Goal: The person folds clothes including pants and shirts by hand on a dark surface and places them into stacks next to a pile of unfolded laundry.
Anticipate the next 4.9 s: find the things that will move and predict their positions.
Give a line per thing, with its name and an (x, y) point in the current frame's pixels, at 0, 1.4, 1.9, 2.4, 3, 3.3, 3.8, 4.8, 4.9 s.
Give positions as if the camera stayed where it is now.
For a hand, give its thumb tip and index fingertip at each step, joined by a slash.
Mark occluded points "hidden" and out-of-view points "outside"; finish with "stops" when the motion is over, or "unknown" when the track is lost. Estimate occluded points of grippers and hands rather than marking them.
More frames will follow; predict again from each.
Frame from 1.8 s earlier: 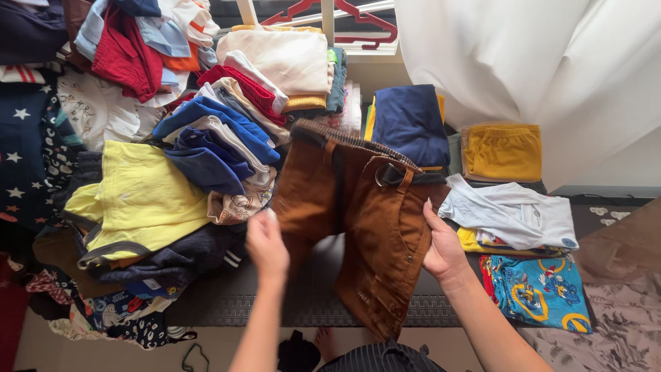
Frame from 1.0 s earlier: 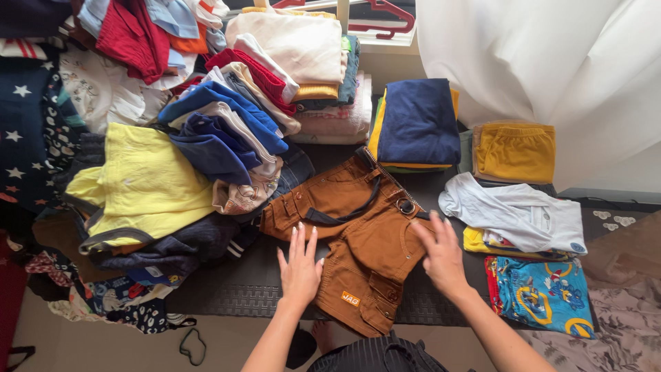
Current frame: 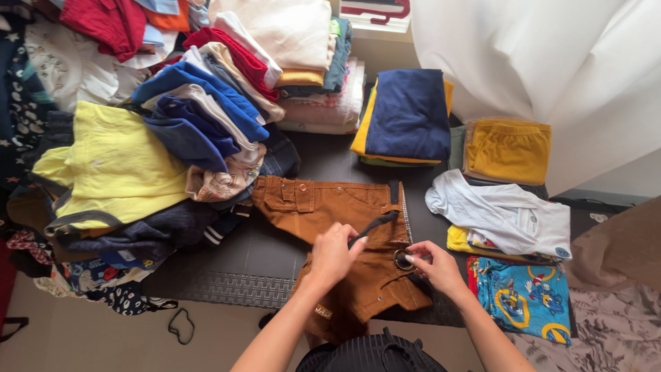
brown cargo shorts with belt: (351, 240) (346, 242) (350, 248) (334, 252) (332, 249) (334, 252) (326, 254) (331, 245) (336, 249)
left hand: (362, 242)/(352, 236) (402, 242)/(398, 241) (320, 278)/(305, 267) (290, 252)/(282, 253) (279, 229)/(273, 214) (298, 225)/(286, 218) (269, 263)/(252, 248) (328, 298)/(337, 262) (307, 296)/(325, 275)
right hand: (407, 260)/(408, 251) (414, 271)/(406, 262) (415, 318)/(390, 278) (391, 318)/(386, 275) (385, 311)/(379, 271) (389, 308)/(385, 270) (398, 331)/(382, 271) (386, 279)/(389, 273) (390, 282)/(395, 278)

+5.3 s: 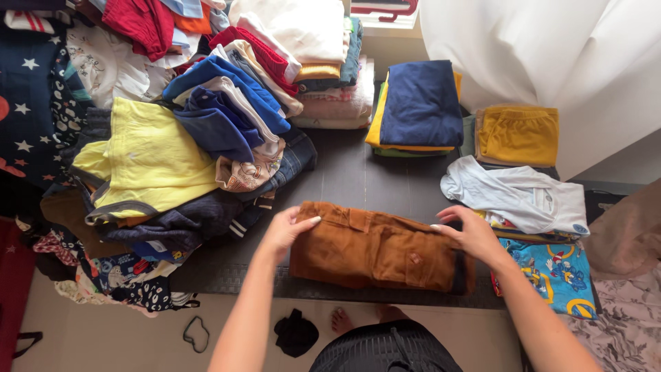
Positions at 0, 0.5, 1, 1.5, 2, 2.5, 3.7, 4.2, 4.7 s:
brown cargo shorts with belt: (377, 248) (383, 243) (382, 247) (371, 201) (364, 222) (365, 224) (365, 230) stops
left hand: (317, 219)/(310, 206) (308, 218)/(304, 216) (325, 225)/(305, 218) (286, 220)/(289, 211) (293, 236)/(278, 229) (292, 233)/(284, 238) (351, 238)/(336, 199) (356, 239)/(334, 208) (389, 263)/(371, 233)
right hand: (433, 232)/(439, 226) (460, 239)/(471, 230) (459, 247)/(456, 247) (475, 228)/(465, 208) (428, 243)/(446, 225) (433, 239)/(446, 233) (397, 250)/(402, 218) (405, 246)/(404, 213) (410, 224)/(404, 194)

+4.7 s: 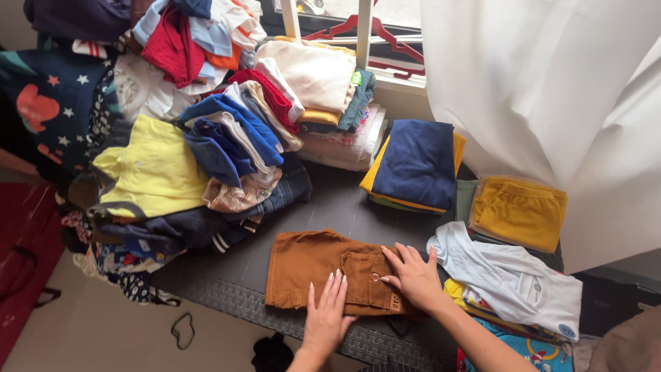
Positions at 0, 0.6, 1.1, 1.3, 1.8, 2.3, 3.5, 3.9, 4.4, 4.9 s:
brown cargo shorts with belt: (343, 274) (367, 292) (372, 289) (365, 258) (360, 252) (357, 275) (358, 274) (382, 271) (428, 191) (474, 164)
left hand: (354, 313)/(342, 278) (332, 291)/(317, 293) (335, 271)/(334, 288) (327, 239)/(325, 259) (333, 269)/(319, 272) (327, 286)/(317, 285) (334, 283)/(311, 271) (353, 280)/(352, 273) (390, 210)/(388, 190) (434, 184)/(433, 160)
right hand: (384, 278)/(385, 246) (392, 275)/(397, 278) (385, 256)/(382, 262) (381, 232)/(379, 239) (393, 269)/(390, 261) (389, 282)/(390, 280) (378, 288)/(394, 258) (408, 286)/(402, 274) (453, 221)/(457, 199) (498, 200)/(507, 181)

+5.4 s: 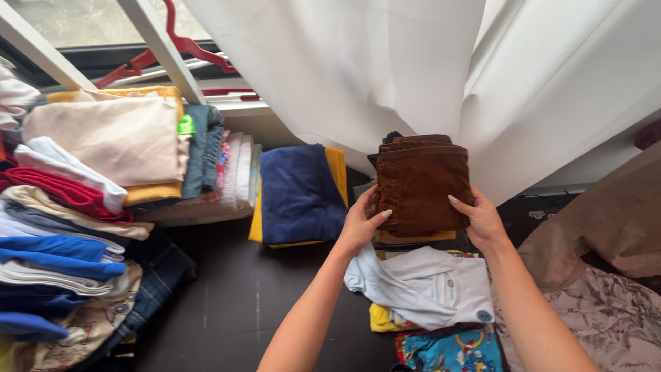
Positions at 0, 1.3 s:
brown cargo shorts with belt: (422, 187) (414, 209)
left hand: (389, 214)/(379, 184) (343, 285)/(340, 269)
right hand: (451, 198)/(451, 182) (360, 274)/(356, 255)

